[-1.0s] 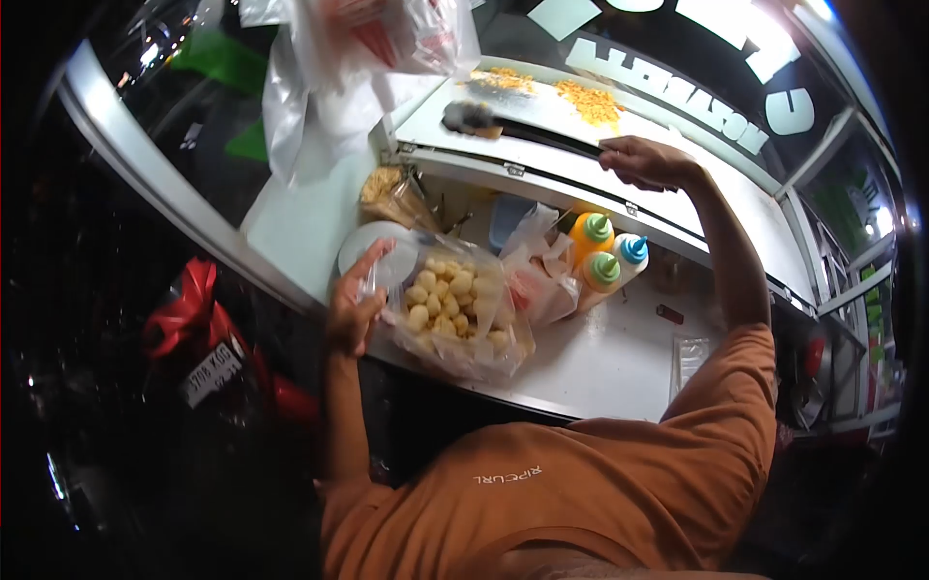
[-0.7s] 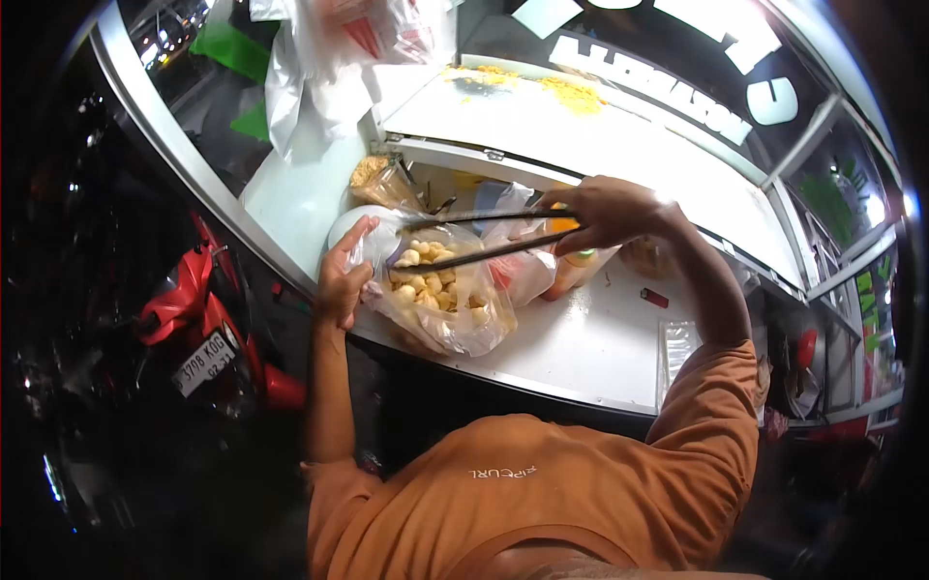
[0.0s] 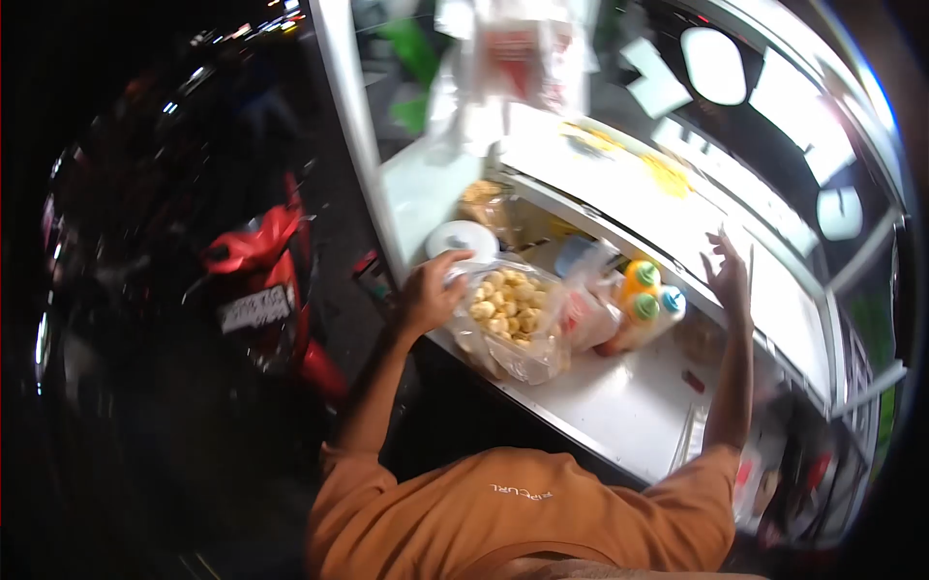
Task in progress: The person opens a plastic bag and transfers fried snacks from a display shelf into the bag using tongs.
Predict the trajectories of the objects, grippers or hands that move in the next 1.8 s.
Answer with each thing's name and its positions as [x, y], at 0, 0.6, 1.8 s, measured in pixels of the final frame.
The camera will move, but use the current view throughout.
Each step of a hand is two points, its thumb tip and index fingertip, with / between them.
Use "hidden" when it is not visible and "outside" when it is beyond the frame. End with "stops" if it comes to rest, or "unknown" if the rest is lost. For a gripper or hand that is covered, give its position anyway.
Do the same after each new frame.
clear plastic bag of round fried snacks: [508, 316] [510, 345] [694, 428]
left hand: [460, 277]/[468, 254] [474, 284]/[449, 228] [665, 418]/[683, 371]
right hand: [702, 259]/[708, 237] [553, 308]/[553, 306] [768, 370]/[804, 380]

